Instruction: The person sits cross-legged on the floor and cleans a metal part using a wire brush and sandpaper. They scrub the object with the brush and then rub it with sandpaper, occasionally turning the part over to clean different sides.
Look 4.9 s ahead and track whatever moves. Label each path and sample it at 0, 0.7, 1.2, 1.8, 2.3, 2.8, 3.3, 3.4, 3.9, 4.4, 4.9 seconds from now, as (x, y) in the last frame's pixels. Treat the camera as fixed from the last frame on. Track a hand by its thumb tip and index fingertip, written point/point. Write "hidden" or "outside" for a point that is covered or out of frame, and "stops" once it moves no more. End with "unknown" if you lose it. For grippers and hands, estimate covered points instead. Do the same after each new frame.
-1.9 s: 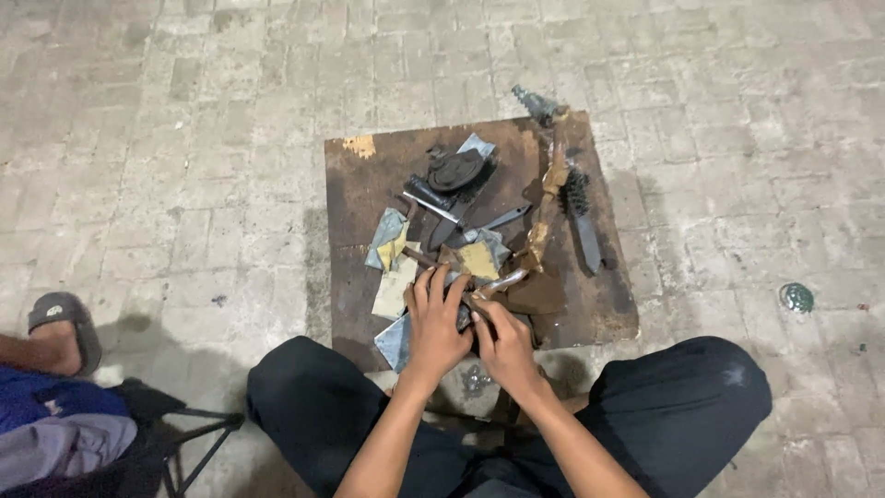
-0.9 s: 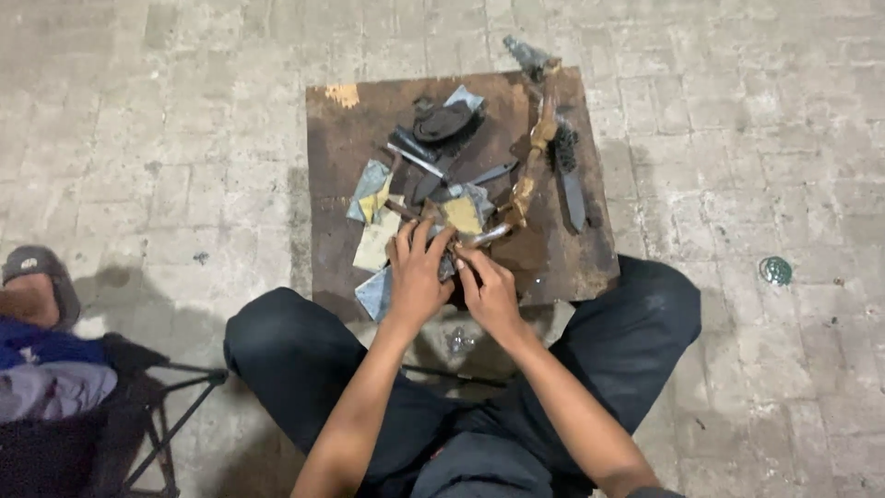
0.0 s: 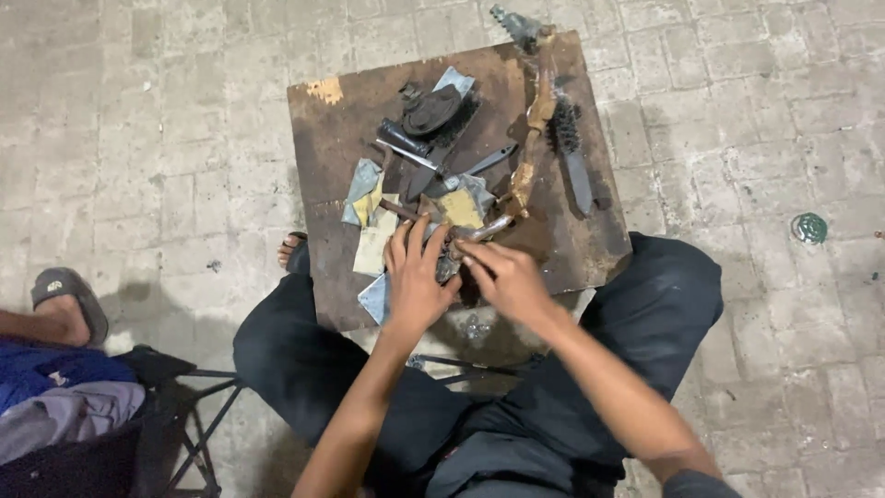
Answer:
small dark sandpaper piece: (458, 246) (472, 246) (474, 258) (469, 255) (470, 260) stops
left hand: (454, 276)/(446, 227) (463, 276)/(445, 231) (463, 278)/(447, 240) (461, 271)/(448, 237) (459, 275)/(444, 241) (456, 263)/(445, 237) (456, 248)/(449, 241) (454, 246)/(449, 239) (456, 247)/(445, 245) (436, 232)/(443, 241) (443, 236)/(444, 243)
right hand: (468, 263)/(458, 250) (481, 247)/(481, 249) (477, 256)/(479, 265) (468, 257)/(468, 267) (470, 260)/(470, 271) (474, 261)/(477, 291) (471, 260)/(474, 291) (469, 265)/(477, 294) (465, 257)/(471, 291) (475, 264)/(479, 300) (468, 259)/(474, 297)

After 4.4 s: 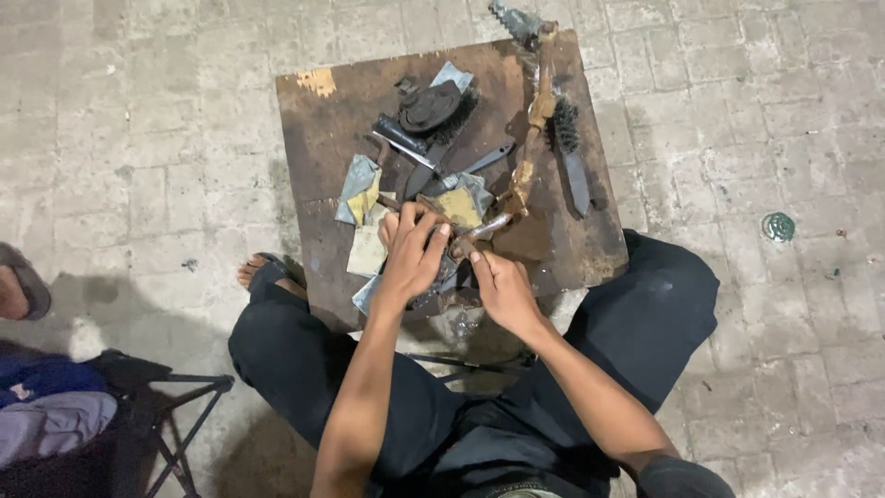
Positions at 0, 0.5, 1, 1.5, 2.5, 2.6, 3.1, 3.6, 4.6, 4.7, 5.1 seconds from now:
left hand: (445, 219)/(448, 227) (452, 223)/(449, 230) (453, 233)/(447, 231) (459, 232)/(449, 231) (458, 239)/(451, 232) (459, 231)/(452, 234) (462, 239)/(450, 235) (456, 234)/(453, 236) stops
right hand: (481, 251)/(485, 288) (474, 247)/(480, 285) (467, 248)/(479, 280) (471, 252)/(477, 286) (468, 253)/(474, 270) (464, 248)/(467, 272) (470, 255)/(477, 280) (475, 249)/(477, 280) (475, 250)/(478, 288) stops

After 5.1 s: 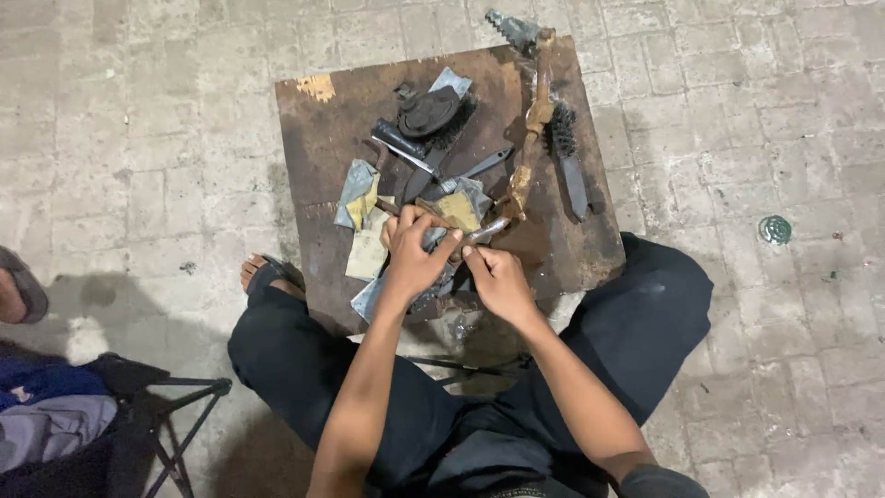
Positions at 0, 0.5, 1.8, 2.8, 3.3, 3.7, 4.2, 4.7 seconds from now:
small dark sandpaper piece: (467, 248) (470, 249) (488, 261) (470, 262) (472, 267) (474, 265) (472, 264) (481, 260)
left hand: (457, 225)/(448, 234) (445, 213)/(446, 232) (447, 215)/(443, 243) (441, 217)/(439, 252) (440, 218)/(440, 254) (447, 217)/(443, 250) stops
right hand: (473, 246)/(484, 286) (474, 253)/(484, 288) (498, 261)/(499, 283) (474, 259)/(473, 271) (472, 269)/(470, 278) (476, 266)/(473, 273) (474, 266)/(472, 274) (486, 261)/(487, 266)

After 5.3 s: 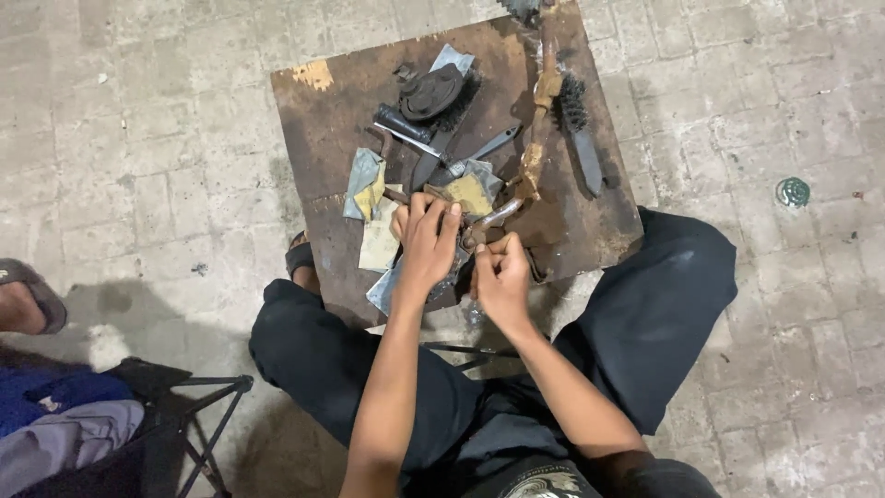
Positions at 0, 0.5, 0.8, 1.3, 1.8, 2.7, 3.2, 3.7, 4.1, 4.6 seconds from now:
small dark sandpaper piece: (481, 246) (482, 245) (480, 245) (488, 242) (490, 246) (469, 235) (466, 241) (462, 244) (462, 239) (462, 234)
right hand: (482, 246)/(483, 254) (484, 248)/(482, 254) (485, 246)/(481, 254) (491, 242)/(488, 249) (493, 249)/(493, 251) (477, 249)/(463, 232) (484, 247)/(462, 241) (483, 245)/(453, 243) (477, 249)/(461, 246) (475, 243)/(455, 235)

